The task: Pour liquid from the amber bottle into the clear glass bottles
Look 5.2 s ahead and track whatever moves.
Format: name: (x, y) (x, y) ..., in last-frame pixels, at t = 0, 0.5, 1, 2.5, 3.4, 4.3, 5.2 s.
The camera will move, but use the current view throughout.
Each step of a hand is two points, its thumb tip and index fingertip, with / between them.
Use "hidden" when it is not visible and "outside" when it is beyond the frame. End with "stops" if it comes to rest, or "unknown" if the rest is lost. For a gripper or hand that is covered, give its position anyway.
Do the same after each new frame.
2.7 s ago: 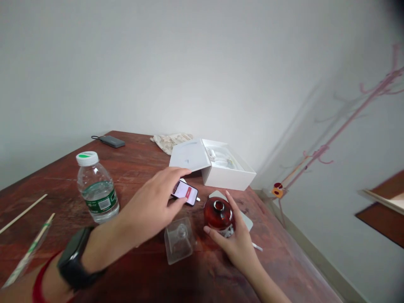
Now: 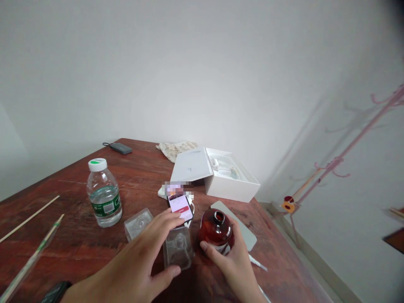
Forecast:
square clear glass bottle: (178, 248) (178, 248) (175, 246) (177, 248) (173, 254) (173, 254) (168, 265)
left hand: (166, 264)/(181, 222) (156, 270)/(170, 239) (157, 271)/(176, 259) (159, 284)/(182, 269) (154, 273)/(166, 264) (165, 273)/(165, 224) (161, 285)/(170, 236)

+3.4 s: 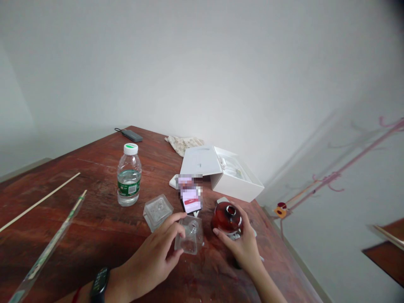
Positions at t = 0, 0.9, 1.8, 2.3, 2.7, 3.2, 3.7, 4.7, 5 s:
amber bottle: (228, 220) (228, 220) (224, 220) (224, 220) (223, 219) (218, 224) (215, 225) (216, 224) (218, 223)
square clear glass bottle: (189, 235) (188, 235) (186, 243) (186, 243) (186, 243) (184, 241) stops
left hand: (172, 248)/(185, 242) (180, 250)/(182, 210) (179, 259)/(189, 220) (180, 259)/(190, 221) (179, 258)/(189, 219) (181, 254)/(194, 223) (182, 255)/(193, 227) stops
right hand: (215, 227)/(229, 205) (215, 226)/(231, 206) (212, 229)/(227, 205) (212, 228)/(226, 204) (213, 227)/(227, 203) (216, 231)/(218, 210) (217, 233)/(215, 211) (220, 229)/(213, 212) (221, 229)/(213, 214)

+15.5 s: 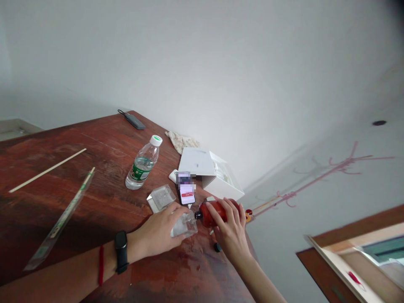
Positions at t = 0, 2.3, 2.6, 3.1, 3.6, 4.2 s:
right hand: (219, 221)/(207, 206) (214, 219)/(204, 205) (213, 219)/(203, 205) (213, 220)/(202, 204) (213, 219)/(201, 205) (214, 221)/(199, 205)

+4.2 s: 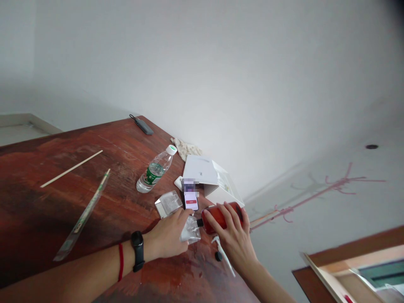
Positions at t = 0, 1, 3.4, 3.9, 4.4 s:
amber bottle: (222, 218) (214, 219) (195, 224) (203, 224) (205, 225)
right hand: (218, 229)/(205, 213) (215, 228)/(214, 207) (191, 224)/(199, 208) (219, 226)/(212, 210) (224, 226)/(213, 210)

